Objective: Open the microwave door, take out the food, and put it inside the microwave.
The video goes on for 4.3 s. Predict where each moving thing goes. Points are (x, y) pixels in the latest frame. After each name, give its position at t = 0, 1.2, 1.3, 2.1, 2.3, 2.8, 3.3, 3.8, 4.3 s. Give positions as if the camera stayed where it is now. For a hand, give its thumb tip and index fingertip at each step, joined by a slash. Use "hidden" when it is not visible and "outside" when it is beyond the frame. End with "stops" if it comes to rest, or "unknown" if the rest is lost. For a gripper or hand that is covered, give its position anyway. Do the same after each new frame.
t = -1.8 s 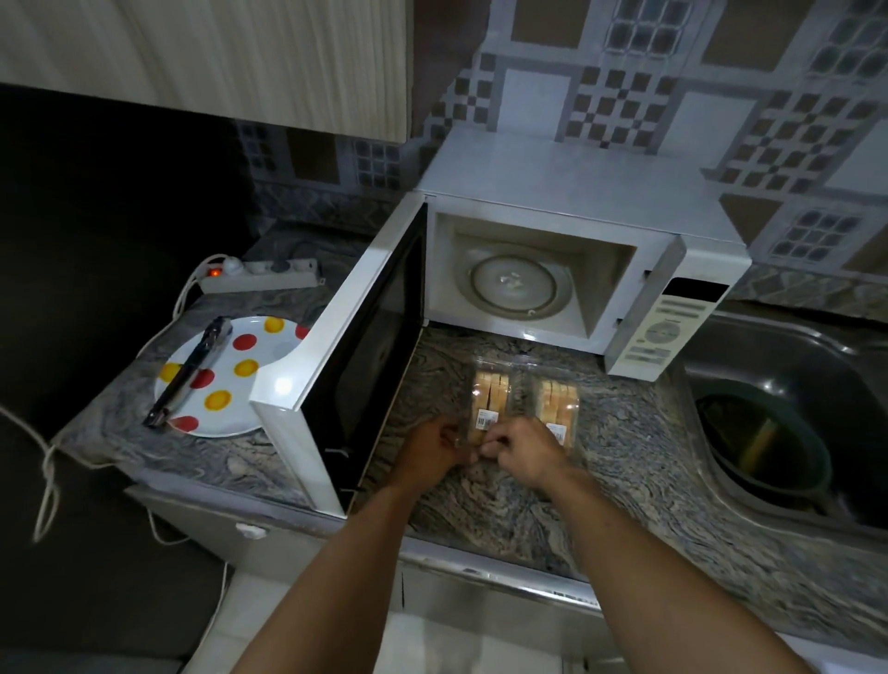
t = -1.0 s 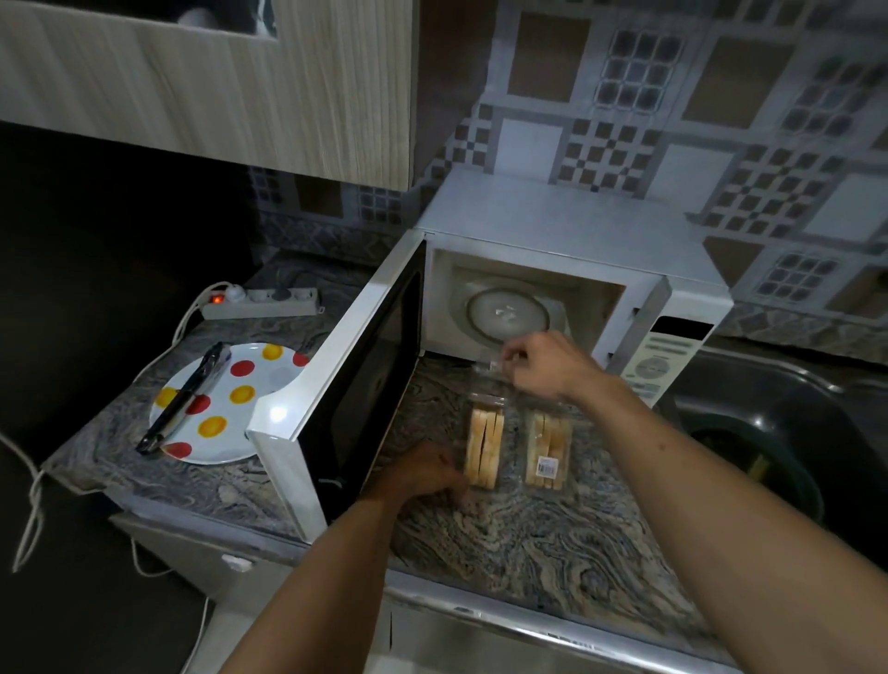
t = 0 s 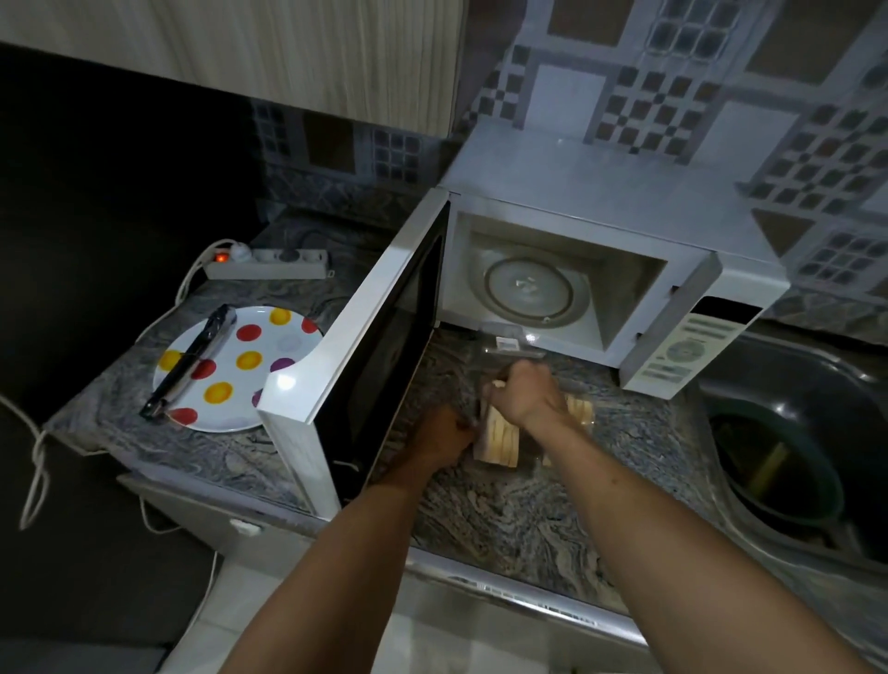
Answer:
triangular sandwich: (501, 434) (548, 331) (547, 319) (549, 311) (549, 309) (550, 304) (557, 286) stops
clear plastic sandwich container: (499, 424) (494, 407) (494, 407) (494, 407) (494, 407) (494, 407) (493, 405) (500, 419) (495, 427)
left hand: (476, 432)/(469, 445) (475, 415)/(446, 380) (477, 414)/(447, 379) (467, 422)/(447, 373) (465, 422)/(446, 370) (463, 421)/(446, 376) (448, 391)/(442, 387) (481, 430)/(466, 443) (461, 454)/(465, 455)
right hand: (484, 383)/(500, 395) (541, 285)/(555, 299) (540, 272)/(560, 275) unknown

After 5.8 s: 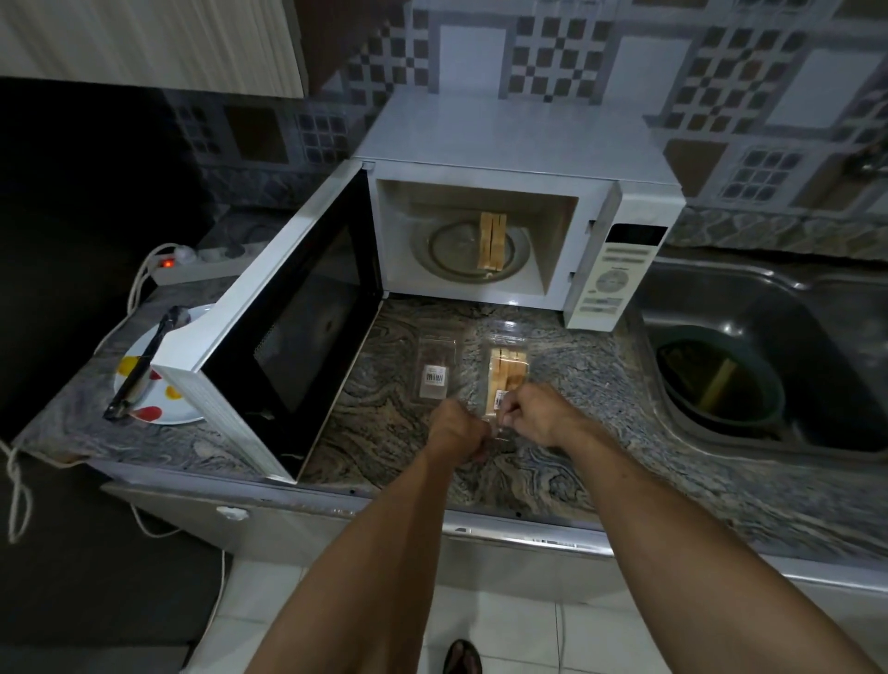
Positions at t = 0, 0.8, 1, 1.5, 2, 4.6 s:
triangular sandwich: (508, 378) (508, 378) (508, 378) (479, 397) (501, 378) (471, 258)
clear plastic sandwich container: (506, 388) (505, 378) (504, 383) (485, 381) (481, 386) (496, 380)
left hand: (493, 442)/(481, 443) (481, 408)/(470, 408) (480, 407)/(476, 411) (460, 412)/(460, 415) (456, 397)/(448, 412) (475, 381)/(439, 355)
right hand: (509, 420)/(501, 427) (531, 280)/(520, 267) (524, 317)/(517, 302) (454, 370)/(483, 383) (481, 361)/(494, 343) (448, 228)/(464, 212)

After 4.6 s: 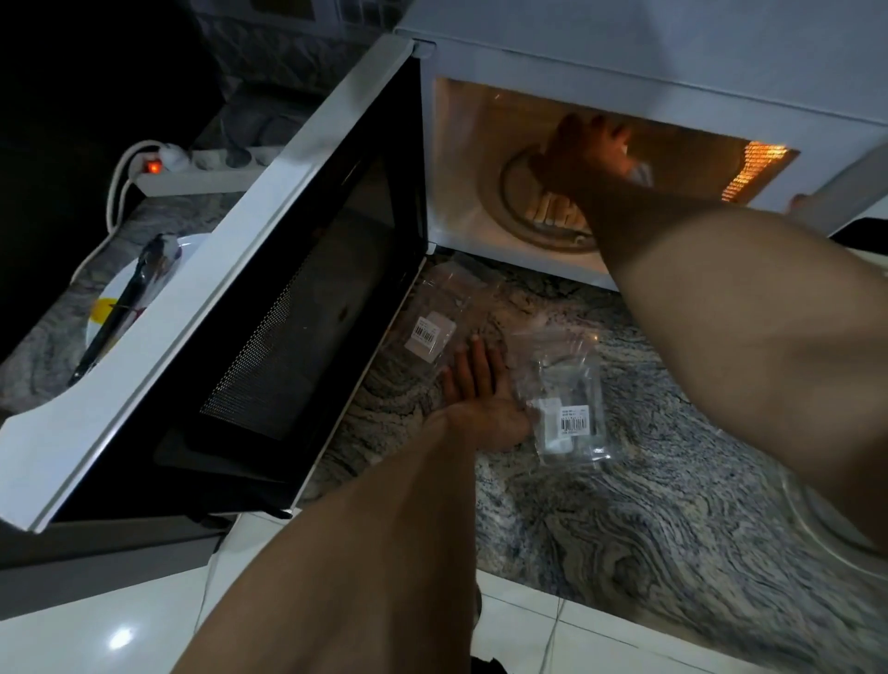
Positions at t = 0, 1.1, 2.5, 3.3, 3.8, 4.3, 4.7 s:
triangular sandwich: (558, 206) (554, 181) stops
clear plastic sandwich container: (437, 322) (437, 322) (442, 316) (468, 310) (471, 334) (434, 343) (523, 89)
clear plastic sandwich container: (565, 399) (533, 398) (505, 407) (553, 388) (586, 403) (608, 434) (814, 226)
left hand: (536, 397)/(491, 347) (516, 438)/(513, 429) (462, 330)/(433, 299) (478, 334)/(470, 306) (476, 360)/(470, 299) (439, 384)/(408, 263) (551, 112)/outside
right hand: (534, 159)/(562, 133) (528, 440)/(550, 399) (491, 398)/(586, 382) (525, 380)/(566, 341) (550, 390)/(615, 354) (566, 428)/(687, 353) (809, 141)/outside

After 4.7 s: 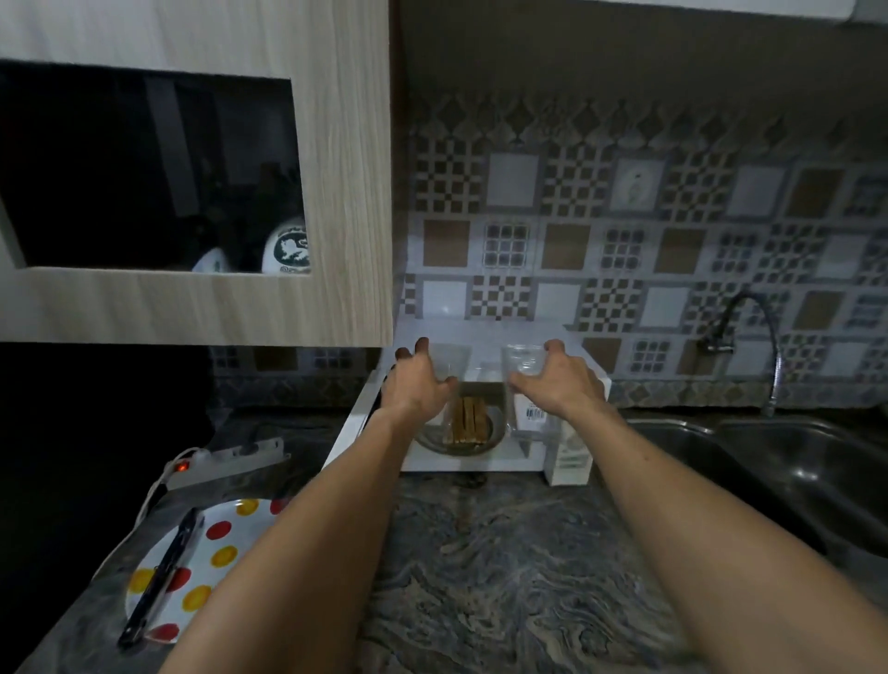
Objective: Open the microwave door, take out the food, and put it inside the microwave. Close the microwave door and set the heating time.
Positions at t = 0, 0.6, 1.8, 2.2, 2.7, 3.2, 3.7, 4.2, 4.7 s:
white microwave door: (355, 420) (355, 420) (355, 420) (355, 420) (355, 420) (355, 420) (355, 420) (328, 474) (395, 465)
clear plastic sandwich container: (444, 375) (459, 336) (450, 338) stops
clear plastic sandwich container: (527, 392) (514, 337) (504, 338) stops
left hand: (455, 378)/(429, 343) (474, 320)/(447, 302) (423, 349)/(398, 333) (323, 403)/(316, 389) (211, 473)/(197, 469) (150, 548)/(127, 553) (154, 546)/(145, 539) (354, 439)/(394, 411) (400, 420)/(441, 397)
right hand: (508, 373)/(546, 347) (497, 317)/(525, 301) (448, 330)/(471, 324) (346, 370)/(376, 366) (220, 427)/(259, 426) (246, 550)/(286, 533) (273, 544)/(304, 539) (328, 515)/(347, 495) (401, 521)/(412, 489)

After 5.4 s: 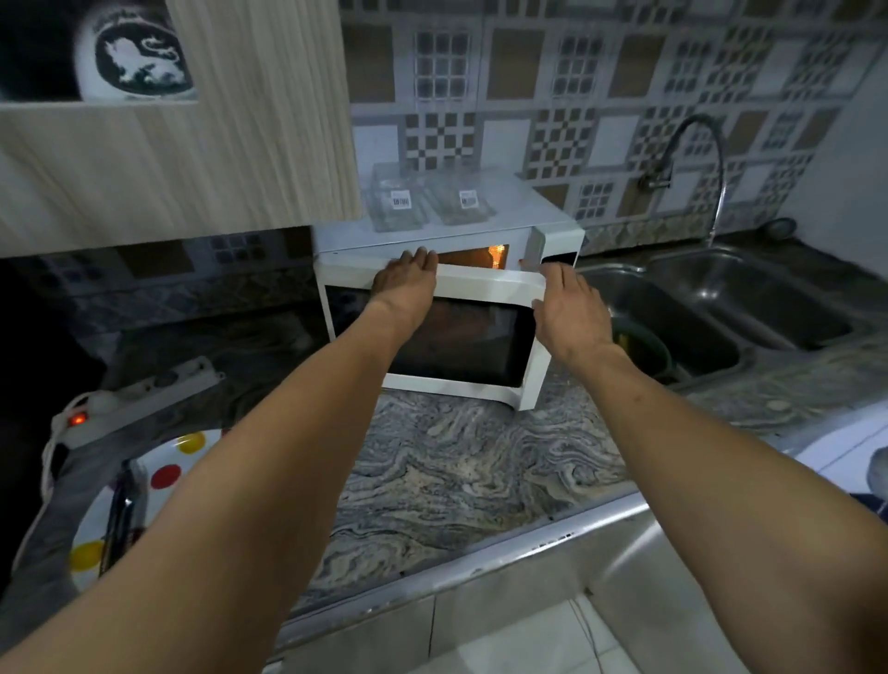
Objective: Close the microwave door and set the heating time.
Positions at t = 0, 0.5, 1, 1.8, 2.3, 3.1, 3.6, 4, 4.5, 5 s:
white microwave door: (433, 331) (448, 310) (446, 301) (436, 301) stops
left hand: (411, 298)/(428, 246) (458, 301)/(452, 252) (541, 299)/(526, 305) (534, 287)/(520, 292) (530, 287)/(516, 293) (486, 393)/(455, 376) (475, 411)/(442, 394) stops
right hand: (542, 305)/(543, 273) (531, 268)/(541, 224) (527, 258)/(531, 220) (559, 245)/(568, 208) (546, 303)/(556, 306) (531, 370)/(535, 349) (518, 402)/(517, 376) stops

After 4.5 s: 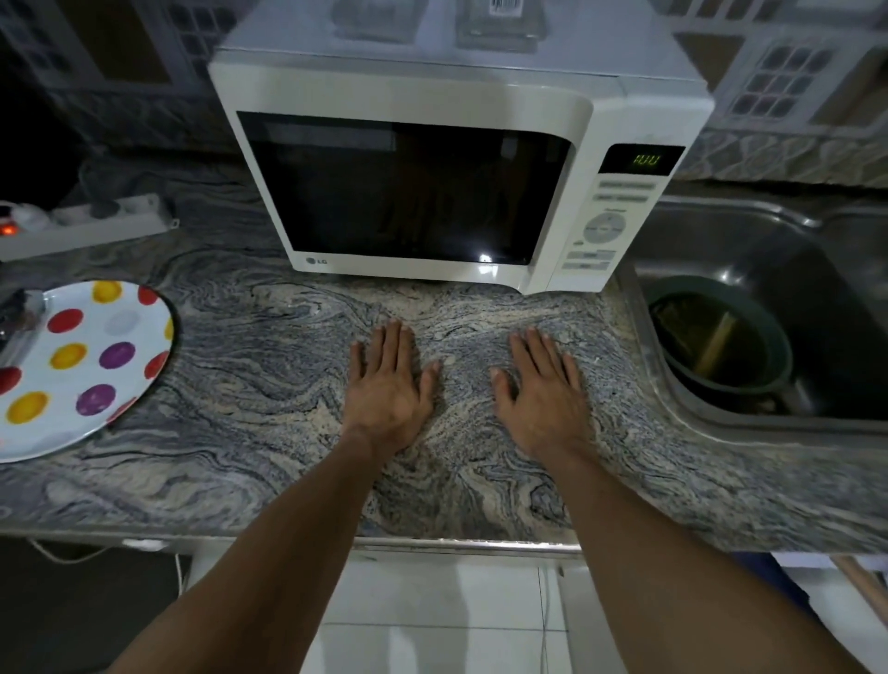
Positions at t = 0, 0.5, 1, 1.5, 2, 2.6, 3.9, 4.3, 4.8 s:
left hand: (434, 361)/(403, 324) (433, 361)/(402, 324) (432, 361)/(402, 323) (433, 360)/(402, 323) (432, 361)/(401, 325) (436, 364)/(404, 327) (578, 207)/(547, 212) (576, 212)/(542, 213) (597, 205)/(559, 211)
right hand: (500, 368)/(517, 331) (499, 367)/(517, 331) (499, 368)/(518, 332) (499, 368)/(519, 332) (499, 369)/(518, 333) (503, 367)/(520, 330) (591, 262)/(616, 273) (608, 254)/(622, 243) (585, 116)/(598, 50)

